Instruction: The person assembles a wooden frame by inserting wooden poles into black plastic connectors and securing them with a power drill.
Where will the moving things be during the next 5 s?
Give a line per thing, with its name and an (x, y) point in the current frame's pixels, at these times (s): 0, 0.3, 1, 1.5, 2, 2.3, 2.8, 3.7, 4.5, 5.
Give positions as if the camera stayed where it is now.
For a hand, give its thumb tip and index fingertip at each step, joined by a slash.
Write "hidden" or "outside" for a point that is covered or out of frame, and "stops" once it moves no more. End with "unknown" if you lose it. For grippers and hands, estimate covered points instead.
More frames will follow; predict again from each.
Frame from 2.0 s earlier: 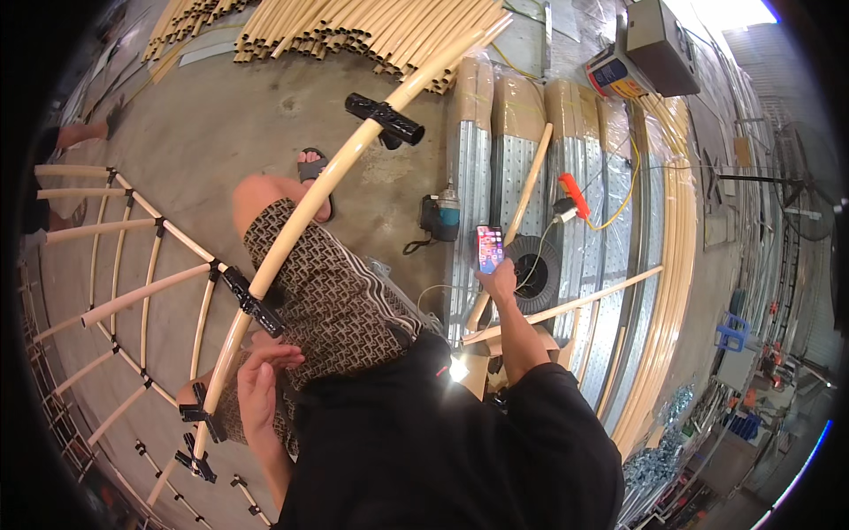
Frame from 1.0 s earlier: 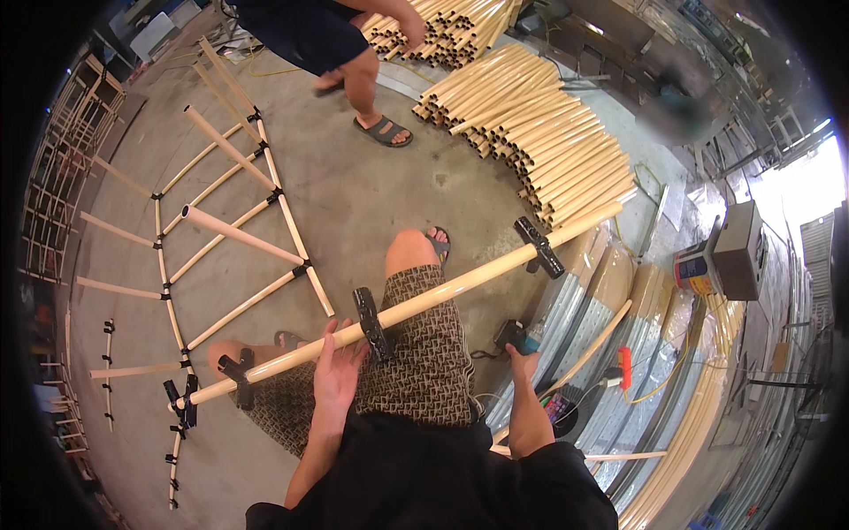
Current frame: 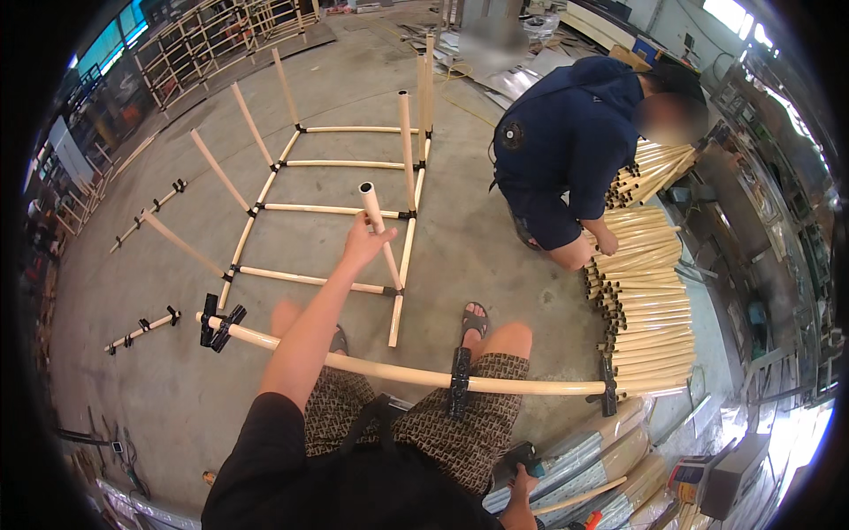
long beige pole with black connectors: (411, 376) (411, 376) (411, 376) (411, 376) (411, 376) (411, 376) (397, 383) (368, 416) (370, 412) (370, 403)
beige pole frame with uprights: (332, 209) (341, 206) (321, 220) (318, 224) (320, 222) (322, 225) (295, 258) stops
teal and black power drill: (521, 462) (522, 458) (528, 456) (531, 458) (521, 423) (526, 401) (521, 403) hidden (511, 341) (500, 343)
left hand: (391, 225)/(377, 217) (379, 215)/(368, 217) (281, 252)/(277, 243) (261, 276)/(257, 266) (276, 287)/(270, 286) (277, 291)/(268, 291) (405, 384)/(394, 370) (413, 392)/(390, 388) (403, 392)/(382, 391) (390, 402)/(373, 396)
right hand: (519, 464)/(527, 473) (518, 464)/(525, 474) (522, 460)/(530, 470) (531, 455)/(529, 466) (516, 424)/(526, 434) (516, 409)/(534, 415) (511, 420)/(530, 419) (524, 364)/(532, 354) (511, 355)/(516, 333) (500, 355)/(511, 331)

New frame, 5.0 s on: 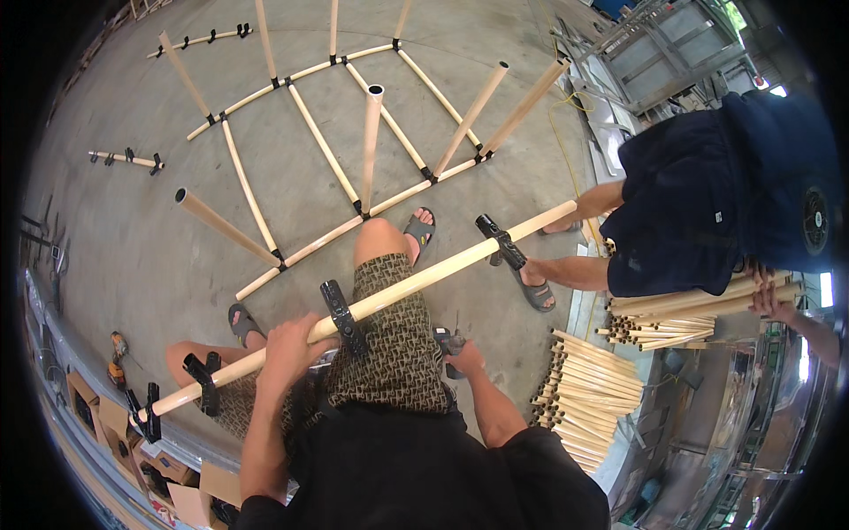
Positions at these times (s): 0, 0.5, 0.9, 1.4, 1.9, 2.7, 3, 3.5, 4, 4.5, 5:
long beige pole with black connectors: (316, 331) (318, 328) (328, 331) (336, 331) (332, 317) (132, 262) (132, 308) (136, 390) (145, 328) (143, 317) (203, 206)
teal and black power drill: (451, 348) (472, 339) (484, 312) (484, 303) hidden hidden hidden hidden hidden hidden hidden
left hand: (334, 342)/(321, 325) (333, 339)/(320, 333) (340, 339)/(328, 335) (344, 341)/(335, 335) (357, 332)/(340, 320) (103, 191)/(114, 225) (71, 249)/(86, 271) (74, 405)/(88, 403) (109, 387)/(116, 369) (103, 382)/(113, 374) (85, 298)/(111, 312)
right hand: (446, 359)/(469, 346) (470, 348)/(490, 335) (483, 324)/(503, 314) (476, 311)/(493, 304) (466, 327)/(471, 320) (468, 299)/(469, 292) (480, 279)/(477, 272) (472, 262)/(472, 249) (368, 256)/(368, 218) (318, 170)/(339, 109) (474, 98)/(482, 99)

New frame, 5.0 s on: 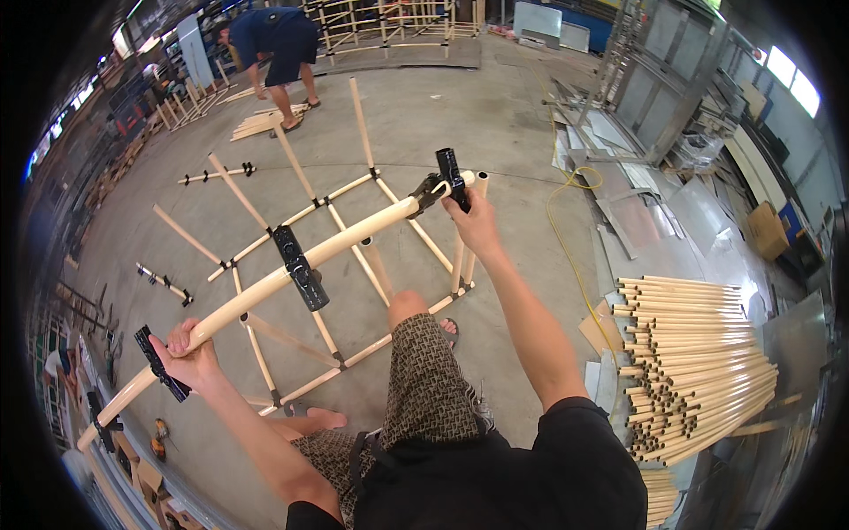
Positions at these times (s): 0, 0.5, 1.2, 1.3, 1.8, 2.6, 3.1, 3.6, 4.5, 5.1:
long beige pole with black connectors: (259, 291) (267, 295) (265, 297) (271, 297) (290, 275) (316, 254) (312, 254) (311, 255) (317, 247) (318, 241)
left hand: (151, 336)/(173, 354) (173, 333)/(191, 353) (181, 339)/(199, 353) (183, 337)/(201, 352) (196, 320)/(217, 335) (218, 293)/(239, 309) (214, 291)/(235, 310) (216, 294)/(236, 312) (222, 291)/(242, 310) (218, 282)/(238, 301)
right hand: (446, 200)/(454, 199) (451, 194)/(457, 187) (467, 198)/(479, 188) (451, 220)/(460, 208) (442, 187)/(457, 187) (459, 181)/(472, 185) (457, 185)/(473, 186) (488, 181)/(497, 179) (479, 172)/(487, 162) (476, 171)/(485, 163)

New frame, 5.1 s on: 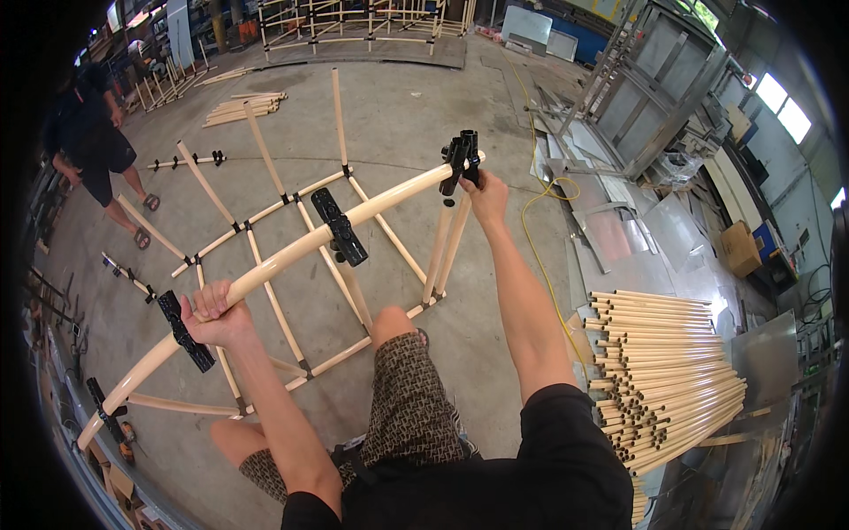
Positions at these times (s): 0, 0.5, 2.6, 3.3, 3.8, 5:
long beige pole with black connectors: (289, 254) (290, 254) (281, 241) (282, 243) (282, 244) (267, 257)
left hand: (180, 298)/(202, 320) (174, 291)/(194, 315) (160, 271)/(178, 299) (162, 273)/(178, 304) (164, 276)/(179, 305) (180, 279)/(194, 304)
right hand: (463, 182)/(472, 174) (468, 188)/(479, 187) (445, 189)/(448, 189) (463, 198)/(470, 200) (449, 197)/(457, 195) (451, 200)/(456, 196)

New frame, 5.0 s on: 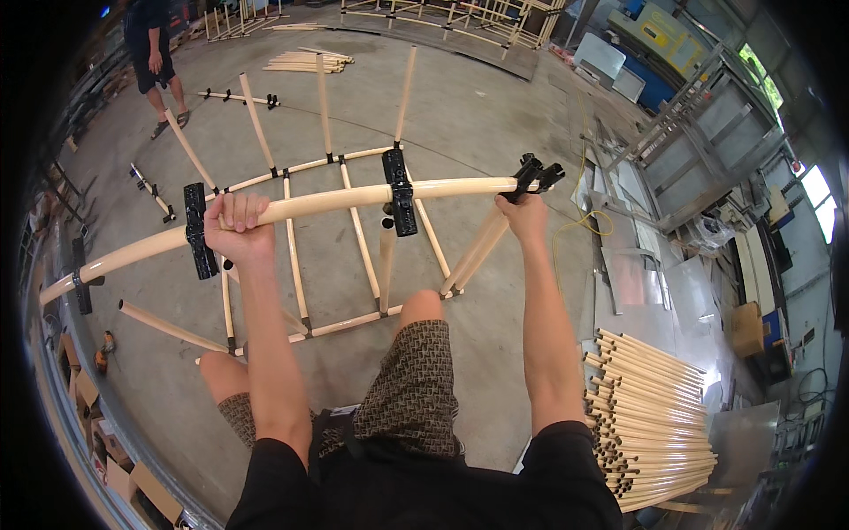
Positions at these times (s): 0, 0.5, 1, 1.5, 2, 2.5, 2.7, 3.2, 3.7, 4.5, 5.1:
long beige pole with black connectors: (312, 204) (317, 220) (306, 213) (304, 213) (299, 220) (302, 224) (291, 224) stops
left hand: (218, 200)/(225, 229) (222, 226)/(231, 252) (223, 210)/(230, 237) (227, 206)/(236, 232) (234, 215)/(243, 240) (239, 221)/(250, 245) (239, 217)/(251, 242) (247, 208)/(254, 220) (220, 277)/(218, 275) (241, 253)/(230, 252) (243, 249)/(236, 256)
right hand: (501, 201)/(506, 199) (498, 202)/(503, 198) (435, 213)/(439, 219) (393, 222)/(412, 219) (389, 217)/(404, 217) (392, 230)/(409, 225) (344, 237)/(362, 216) (333, 220)/(338, 207) stops

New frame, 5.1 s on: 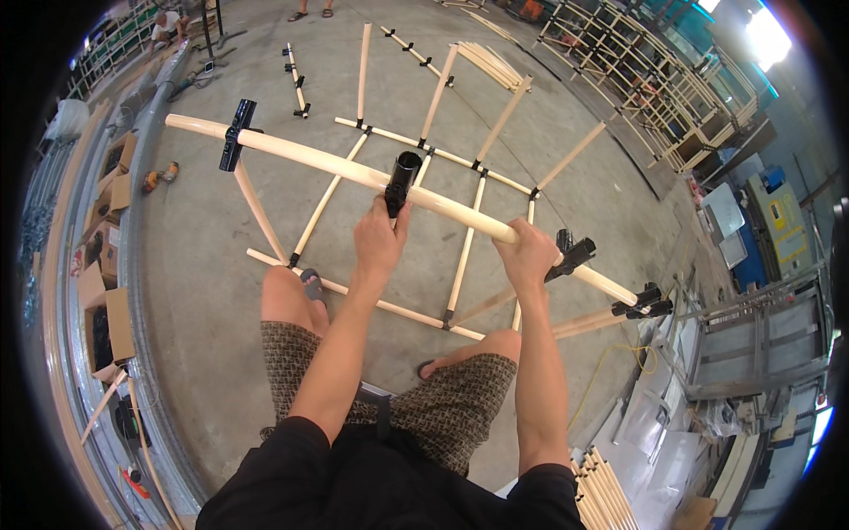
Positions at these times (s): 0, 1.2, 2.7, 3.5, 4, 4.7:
long beige pole with black connectors: (467, 216) (457, 214) (458, 214) (461, 219) (450, 221) (455, 225)
left hand: (407, 205)/(392, 205) (224, 172)/(210, 169) (242, 149)/(227, 145) (239, 155)/(225, 145) (238, 162)/(222, 152) (371, 218)/(358, 187)
right hand: (496, 235)/(508, 232) (501, 240)/(512, 232) (504, 239)/(517, 232) (498, 241)/(507, 237) (492, 237)/(499, 237) (483, 236)/(489, 235)

